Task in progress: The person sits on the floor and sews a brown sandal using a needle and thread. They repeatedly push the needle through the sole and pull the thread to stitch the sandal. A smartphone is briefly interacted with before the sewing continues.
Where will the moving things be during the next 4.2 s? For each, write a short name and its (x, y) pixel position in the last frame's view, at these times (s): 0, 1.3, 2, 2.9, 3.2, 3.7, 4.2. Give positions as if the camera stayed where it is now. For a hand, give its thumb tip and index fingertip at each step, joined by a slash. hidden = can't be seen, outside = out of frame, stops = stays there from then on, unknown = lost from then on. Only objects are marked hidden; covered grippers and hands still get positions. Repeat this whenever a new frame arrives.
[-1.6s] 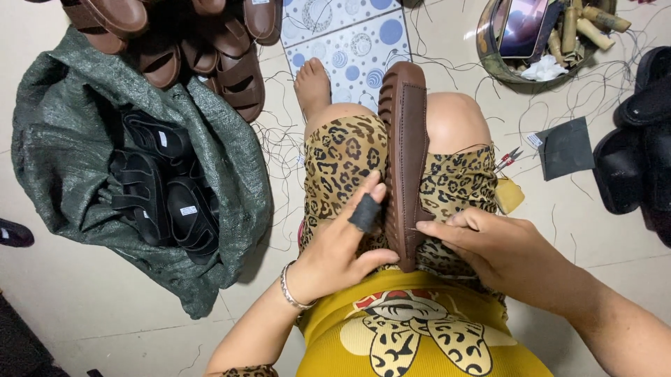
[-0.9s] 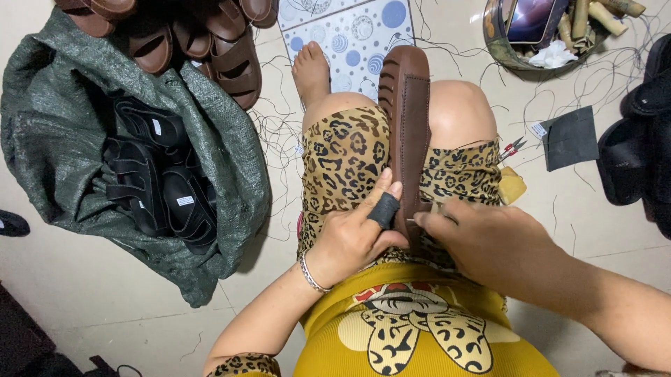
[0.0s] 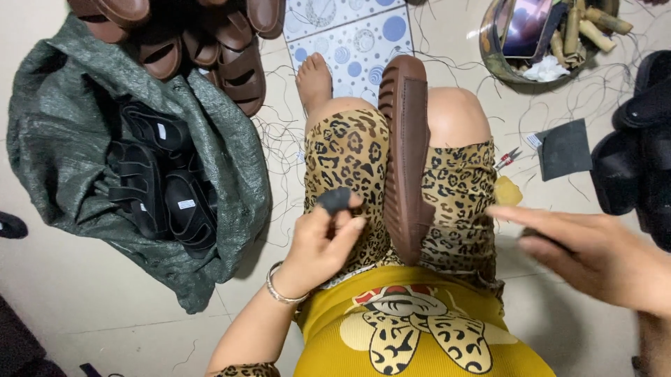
brown sandal: (406, 159) (406, 159) (406, 162) (407, 160) (408, 161) (403, 155) (395, 170)
wooden-handled stitching awl: (540, 239) hidden (454, 231) (464, 217) (458, 219) (420, 217) (457, 224)
left hand: (362, 220)/(364, 205) (290, 214)/(288, 210) (409, 274)/(389, 218) (318, 210)/(305, 184) (406, 255)/(393, 180) (413, 245)/(391, 180) (407, 256)/(382, 185)

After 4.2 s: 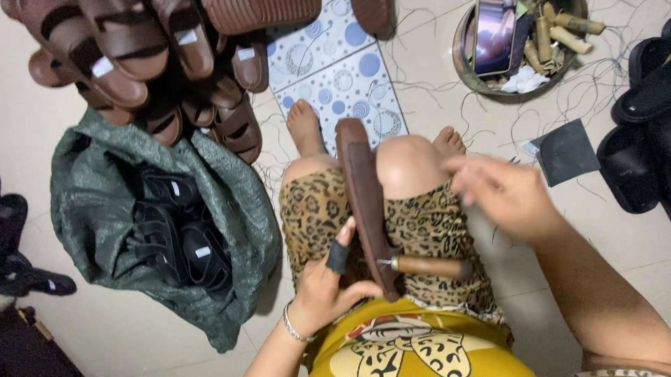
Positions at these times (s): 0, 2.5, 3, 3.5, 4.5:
brown sandal: (366, 207) hidden hidden (349, 198) (360, 207)
wooden-handled stitching awl: (425, 266) (425, 266) (425, 266) (425, 266) (378, 255)
right hand: (468, 179)/(448, 167) (492, 89)/(499, 66) (493, 83)/(503, 71) (487, 107)/(494, 94) (401, 261)/(389, 247)

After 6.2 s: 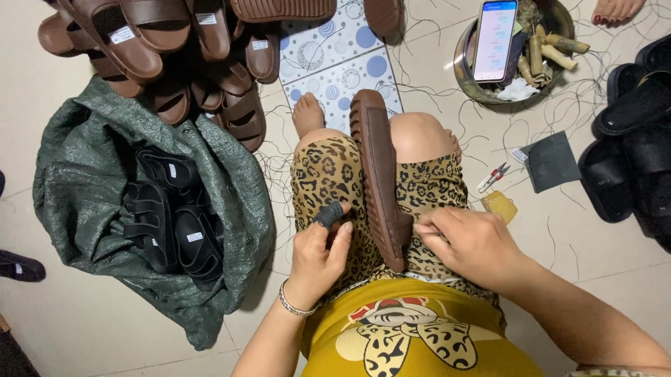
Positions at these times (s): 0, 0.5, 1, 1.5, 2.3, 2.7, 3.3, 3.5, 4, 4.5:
brown sandal: (380, 180) (380, 180) (380, 180) (380, 180) (383, 171) (380, 163) (384, 177) stops
wooden-handled stitching awl: (430, 222) (446, 222) (463, 221) (427, 216) (426, 214) (424, 214) (398, 218) (426, 218) hidden hidden
dark sewing thread: (364, 217) (365, 220) (413, 208) (399, 218) hidden hidden (368, 220) (388, 219) (357, 213) (324, 220)
left hand: (346, 226)/(347, 208) (346, 233)/(347, 237) (371, 256)/(352, 267) (375, 252)/(354, 276) (388, 257)/(363, 180) (395, 245)/(370, 185) (364, 229)/(369, 224) (368, 229)/(364, 224) (345, 220)/(338, 196) (277, 218)/(283, 207)
right hand: (422, 231)/(423, 229) (437, 188)/(439, 196) (436, 217)/(434, 173) (431, 188)/(431, 225) (436, 234)/(401, 216) (432, 229)/(403, 214) (401, 228)/(393, 209) (458, 229)/(429, 202) (440, 243)/(424, 239) (589, 109)/(591, 92)

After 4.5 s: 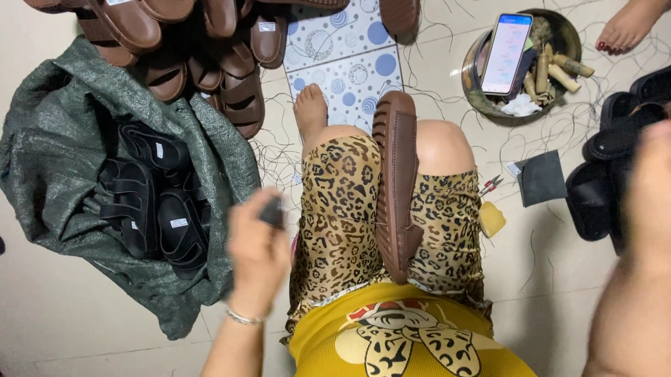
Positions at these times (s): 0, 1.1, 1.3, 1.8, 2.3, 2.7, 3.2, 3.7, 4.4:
brown sandal: (396, 185) (396, 185) (400, 186) (399, 253) (399, 246) (397, 245) (397, 244) (395, 236) (395, 236)
wooden-handled stitching awl: hidden (546, 206) (437, 238) (436, 305) (467, 296) (434, 291) (436, 289) (395, 279) (439, 288)
dark sewing thread: (335, 222) (336, 227) (331, 233) (348, 254) (365, 275) hidden hidden hidden (416, 282)
left hand: (286, 216)/(294, 205) (258, 241)/(267, 226) (272, 234)/(266, 216) (383, 301)/(381, 267) (359, 278)/(351, 244) (394, 319)/(385, 242) (397, 314)/(386, 244) (396, 308)/(381, 238) (369, 278)/(377, 263)
right hand: (610, 139)/(614, 122) (500, 188)/(494, 177) (410, 235)/(407, 207) (404, 305)/(398, 297) (441, 287)/(437, 276) (437, 320)/(414, 291) (443, 317)/(414, 288) (401, 288)/(402, 278) (501, 282)/(451, 269)

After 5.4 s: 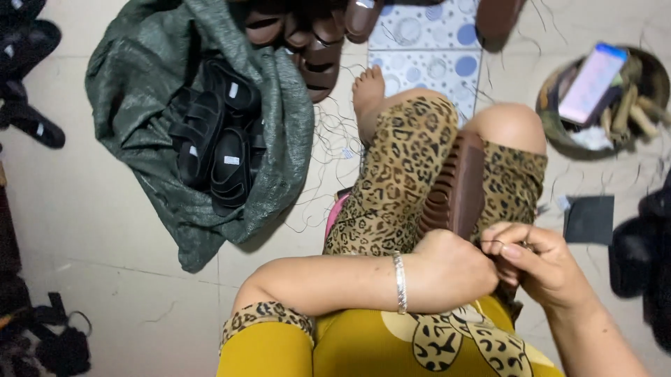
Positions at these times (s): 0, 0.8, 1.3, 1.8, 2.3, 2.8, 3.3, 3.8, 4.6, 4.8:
brown sandal: (455, 194) (455, 194) (455, 194) (455, 194) (458, 208) (461, 205) (458, 201) (458, 214) (442, 223) (442, 223)
wooden-handled stitching awl: (524, 248) (658, 235) (572, 246) (486, 257) (490, 258) (472, 242) (575, 286) (490, 250) (535, 269) (505, 293)
dark sewing thread: (495, 243) (516, 246) (431, 179) (432, 196) (433, 212) (434, 228) (508, 259) (475, 247) (482, 256) (466, 263)
left hand: (474, 275)/(465, 284) (405, 271)/(383, 279) (384, 113)/(408, 123) (414, 202)/(413, 160) (443, 271)/(446, 188) (416, 239)/(415, 232) (418, 216)/(420, 199) (466, 279)/(443, 208) (423, 280)/(389, 280) (433, 236)/(454, 233)
right hand: (505, 254)/(495, 253) (617, 221)/(605, 205) (526, 247)/(512, 281) (508, 266)/(481, 240) (494, 289)/(468, 246) (473, 252)/(466, 231) (552, 290)/(530, 252) (488, 258)/(486, 240) (508, 259)/(505, 233) (487, 298)/(475, 266)

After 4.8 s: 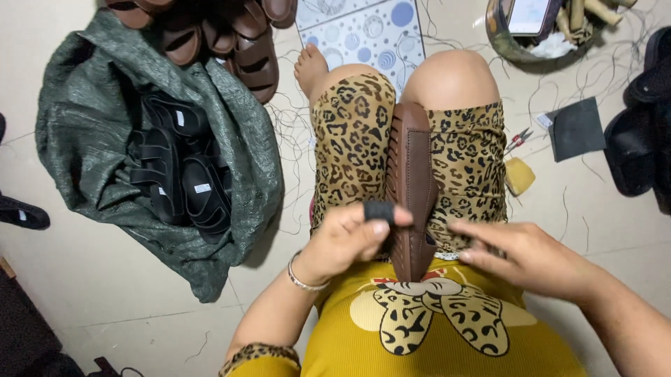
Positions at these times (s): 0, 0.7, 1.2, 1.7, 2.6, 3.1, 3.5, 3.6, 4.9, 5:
wooden-handled stitching awl: (484, 247) (553, 179) (457, 222) (420, 214) (458, 225) (416, 213) (428, 215) (426, 217) (567, 166) (576, 162)
dark sewing thread: (432, 235) (352, 196) hidden hidden hidden hidden (385, 214) (401, 217) (389, 216) (372, 212)
left hand: (382, 226)/(404, 215) (266, 135)/(259, 129) (408, 254)/(390, 172) (408, 247)/(387, 176) (393, 229)/(381, 174) (412, 247)/(385, 172) (379, 224)/(383, 220) (396, 232)/(391, 227) (377, 220)/(379, 209) (321, 195)/(324, 186)
right hand: (467, 258)/(450, 228) (526, 173)/(531, 140) (471, 248)/(432, 225) (422, 225)/(420, 212) (468, 235)/(440, 215) (424, 227)/(421, 213) (424, 222)/(413, 203) (434, 228)/(429, 212) (458, 201)/(455, 200) (563, 141)/(563, 141)

